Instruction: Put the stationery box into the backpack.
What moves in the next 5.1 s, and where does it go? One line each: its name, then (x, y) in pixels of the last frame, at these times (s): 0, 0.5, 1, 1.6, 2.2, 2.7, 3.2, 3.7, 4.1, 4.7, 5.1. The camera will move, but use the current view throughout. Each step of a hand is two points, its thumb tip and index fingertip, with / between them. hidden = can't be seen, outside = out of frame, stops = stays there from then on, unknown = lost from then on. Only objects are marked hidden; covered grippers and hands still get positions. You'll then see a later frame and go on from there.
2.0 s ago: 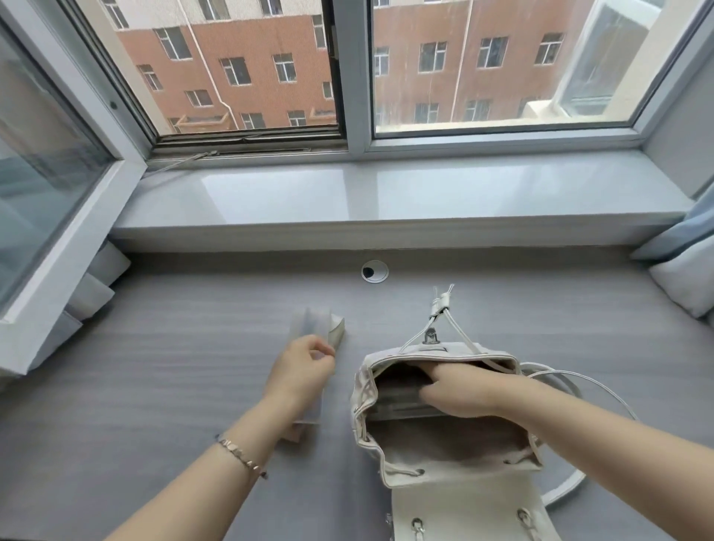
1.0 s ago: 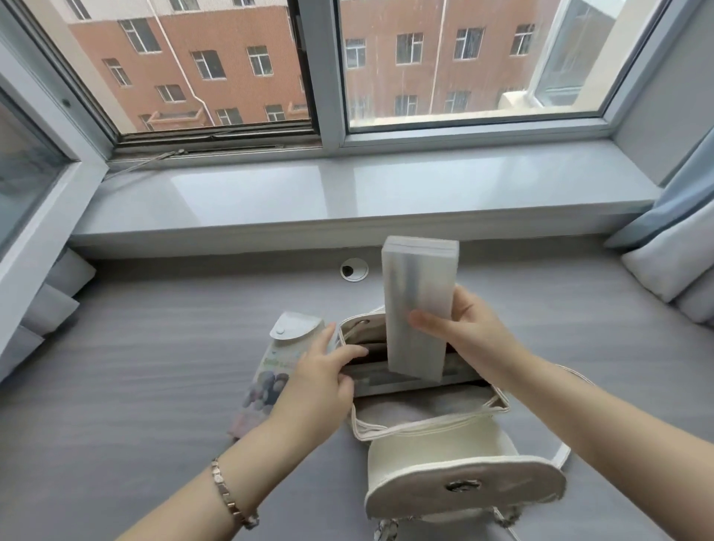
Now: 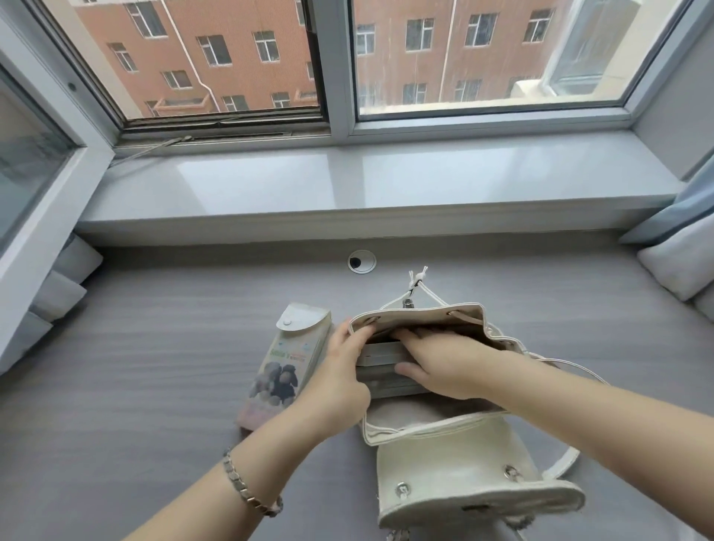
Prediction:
translucent plastic stationery box: (390, 359) (381, 358) (383, 372) (392, 384) hidden hidden hidden hidden hidden hidden hidden
printed pencil case with white snap flap: (283, 370) (283, 370) (283, 370) (293, 356) (359, 356) (388, 369) (403, 376) (403, 347) (423, 389) (423, 360) (412, 373)
white quilted backpack: (435, 407) (436, 403) (439, 411) (432, 410) (441, 415) (446, 424) (447, 425) (442, 415) (447, 424) (448, 397) (449, 405)
left hand: (347, 385)/(385, 322) (354, 377)/(378, 315) (349, 383)/(375, 317) (317, 373)/(265, 342) (348, 384)/(370, 309) (364, 398)/(397, 327) (378, 383)/(416, 333) (352, 362)/(339, 319) (333, 372)/(350, 366) (344, 359)/(363, 366) (355, 370)/(377, 369)
right hand: (394, 360)/(389, 327) (369, 354)/(381, 337) (382, 350)/(387, 340) (388, 351)/(385, 347) (410, 333)/(405, 293) (437, 370)/(449, 359) (439, 376)/(437, 335) (449, 369)/(433, 349) (479, 379)/(468, 360) (479, 340)/(443, 328) (396, 411)/(374, 306)

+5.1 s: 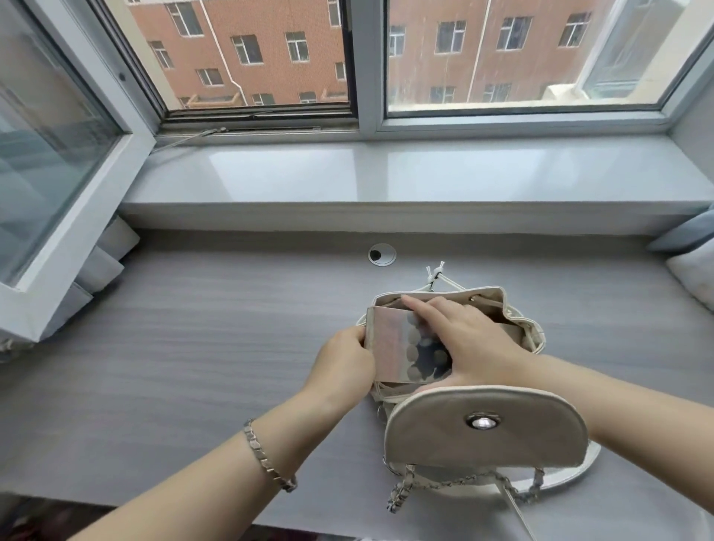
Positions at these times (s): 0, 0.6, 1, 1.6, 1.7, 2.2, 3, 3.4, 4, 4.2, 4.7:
printed pencil case with white snap flap: (430, 351) (421, 338) (421, 348) (423, 357) (422, 355) (432, 375) (443, 388) hidden hidden hidden hidden
white quilted backpack: (463, 390) (459, 383) (460, 384) (453, 397) (452, 396) (453, 399) (453, 408) (444, 337) (420, 364) stops
left hand: (373, 350)/(394, 352) (355, 373)/(384, 348) (346, 357)/(356, 362) (358, 332)/(375, 328) (361, 318)/(369, 322) (373, 323)/(363, 339) (427, 339)/(408, 331) (389, 313)/(395, 314) (373, 397)/(459, 351) (377, 402)/(461, 353) (378, 415)/(454, 373)
right hand: (411, 391)/(394, 291) (409, 374)/(395, 292) (411, 386)/(396, 307) (414, 388)/(400, 315) (411, 379)/(398, 315) (392, 331)/(397, 328) (434, 266)/(429, 287) (454, 254)/(437, 264) (425, 361)/(422, 384) (427, 360)/(438, 397) (462, 356)/(434, 366)

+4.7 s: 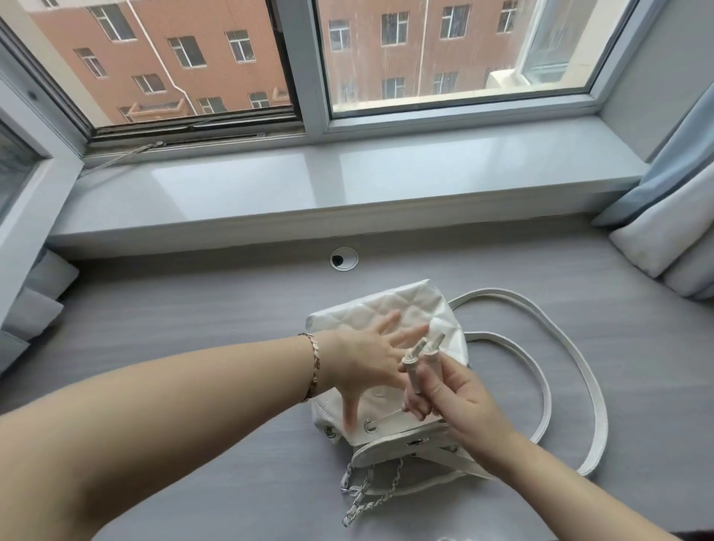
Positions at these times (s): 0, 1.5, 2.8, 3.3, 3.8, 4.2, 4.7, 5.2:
white quilted backpack: (390, 374) (390, 373) (385, 368) (386, 367) (384, 366) (383, 364) (378, 358) (376, 350)
left hand: (353, 428)/(424, 372) (407, 366)/(390, 371) (418, 399)/(404, 404) (372, 364)/(328, 364) (330, 352)/(316, 371) (398, 388)/(391, 365) (391, 375)/(381, 384) (392, 367)/(387, 363)
right hand: (422, 366)/(399, 375) (387, 410)/(380, 426) (402, 398)/(423, 407) (388, 407)/(386, 399) (396, 371)/(404, 383) (392, 366)/(404, 373) (388, 374)/(399, 378) (370, 354)/(378, 352)

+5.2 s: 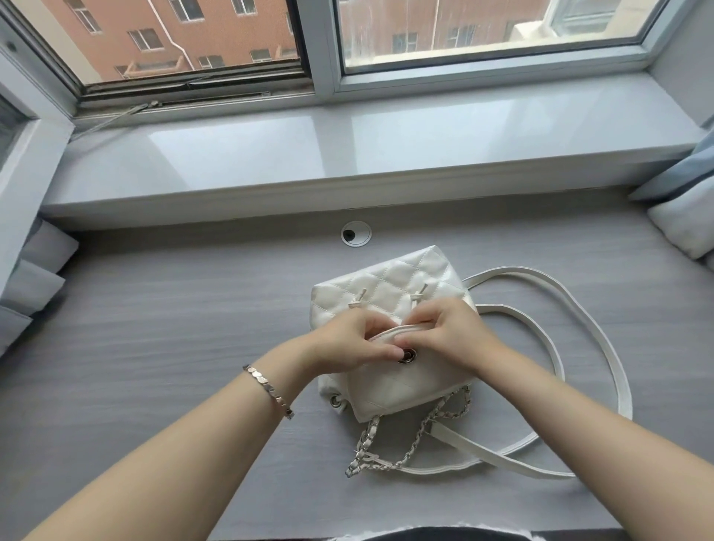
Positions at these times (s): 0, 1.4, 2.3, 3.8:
white quilted backpack: (394, 335) (398, 337) (399, 333) (607, 315)
left hand: (412, 355)/(405, 348) (424, 329)/(402, 314) (411, 321)/(382, 309) (561, 296)/(515, 304)
right hand: (387, 339)/(396, 337) (415, 355)/(417, 349) (412, 341)/(416, 364) (666, 280)/(662, 303)

